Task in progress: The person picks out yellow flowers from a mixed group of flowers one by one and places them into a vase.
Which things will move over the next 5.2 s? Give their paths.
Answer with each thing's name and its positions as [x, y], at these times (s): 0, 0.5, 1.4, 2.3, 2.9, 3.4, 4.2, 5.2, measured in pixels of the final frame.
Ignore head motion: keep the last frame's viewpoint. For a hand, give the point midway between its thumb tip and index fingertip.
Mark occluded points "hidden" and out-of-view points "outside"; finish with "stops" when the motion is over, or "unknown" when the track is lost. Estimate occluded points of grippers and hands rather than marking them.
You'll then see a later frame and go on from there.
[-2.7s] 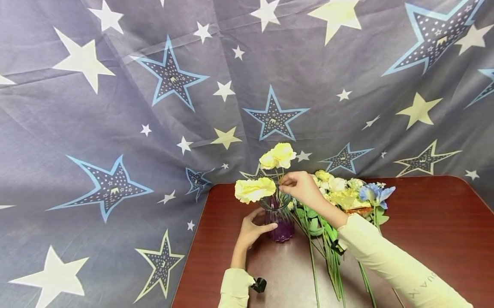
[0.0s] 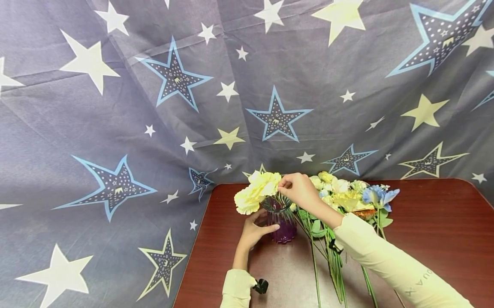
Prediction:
right hand: [272, 189] [272, 189] [280, 185] [313, 199] [324, 215] [324, 220] [318, 222] [318, 225]

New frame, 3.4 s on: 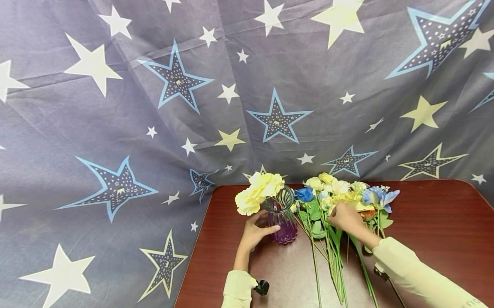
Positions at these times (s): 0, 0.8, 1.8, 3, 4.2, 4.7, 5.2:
tall multi-bloom yellow flower stem: [327, 193] [327, 193] [327, 193] [327, 193] [322, 184] [324, 162] [332, 138]
right hand: [324, 220] [318, 223] [318, 226] [317, 224] [314, 206] [311, 187] [312, 166]

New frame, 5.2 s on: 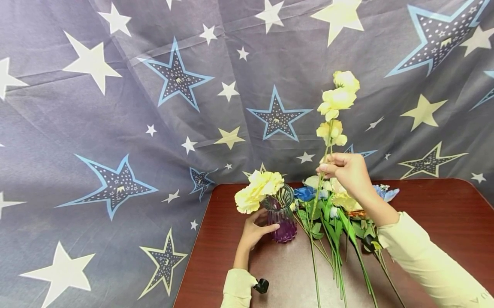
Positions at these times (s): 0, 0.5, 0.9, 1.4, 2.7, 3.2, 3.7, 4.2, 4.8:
tall multi-bloom yellow flower stem: [331, 131] [355, 105] [362, 100] [360, 100] [327, 123] [315, 131] [303, 138] [293, 146] [285, 156]
right hand: [312, 164] [322, 142] [325, 134] [320, 135] [299, 155] [290, 163] [283, 171] [278, 179] [275, 186]

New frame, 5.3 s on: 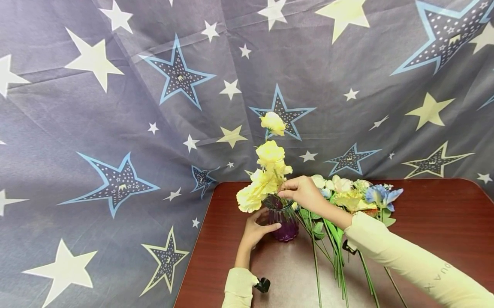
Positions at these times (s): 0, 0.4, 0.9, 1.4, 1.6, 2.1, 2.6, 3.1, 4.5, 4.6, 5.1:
tall multi-bloom yellow flower stem: [274, 167] [264, 174] [255, 176] [260, 178] [258, 179] [253, 181] [249, 183] stops
right hand: [273, 194] [269, 197] [266, 198] [267, 200] [266, 200] [269, 204] [267, 202] [267, 202] [272, 199] [273, 199] [281, 190]

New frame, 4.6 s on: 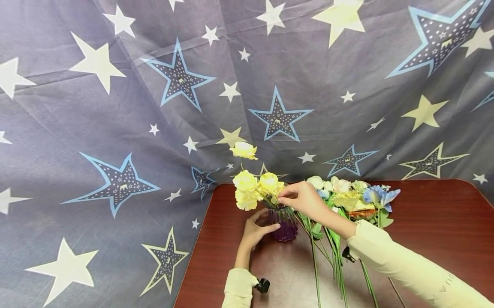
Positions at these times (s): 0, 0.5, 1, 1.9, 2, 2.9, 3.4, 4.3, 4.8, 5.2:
right hand: [272, 199] [280, 190] [294, 179] [322, 176] [324, 176] [348, 209] [347, 221] [344, 226] stops

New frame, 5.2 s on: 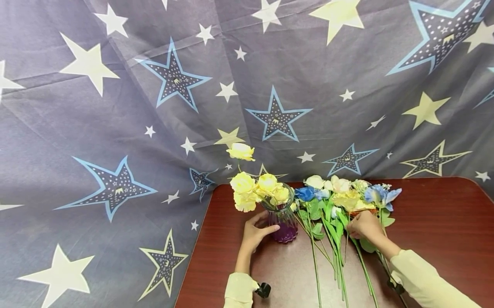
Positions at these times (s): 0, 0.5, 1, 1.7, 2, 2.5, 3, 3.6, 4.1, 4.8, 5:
yellow iris flower: [348, 200] [346, 199] [347, 199] [343, 194] [343, 192] [342, 182] [336, 168] [328, 149] [323, 146] [318, 137] [313, 133]
right hand: [343, 230] [343, 230] [342, 228] [340, 222] [339, 221] [334, 209] [326, 197] [317, 180] [315, 179] [312, 172] [308, 169]

